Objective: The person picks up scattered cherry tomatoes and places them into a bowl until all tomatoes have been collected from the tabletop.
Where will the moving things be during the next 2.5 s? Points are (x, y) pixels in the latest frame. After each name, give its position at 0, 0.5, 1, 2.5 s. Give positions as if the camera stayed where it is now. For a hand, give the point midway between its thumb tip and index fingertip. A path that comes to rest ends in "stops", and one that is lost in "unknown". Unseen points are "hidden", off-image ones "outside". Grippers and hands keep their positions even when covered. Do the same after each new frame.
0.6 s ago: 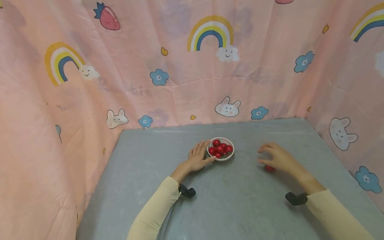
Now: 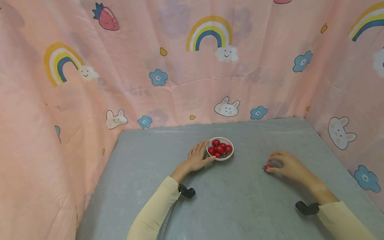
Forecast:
red cherry tomato: (269, 168) (269, 167) (263, 163) (225, 148)
right hand: (272, 166) (272, 168) (266, 164) (227, 149)

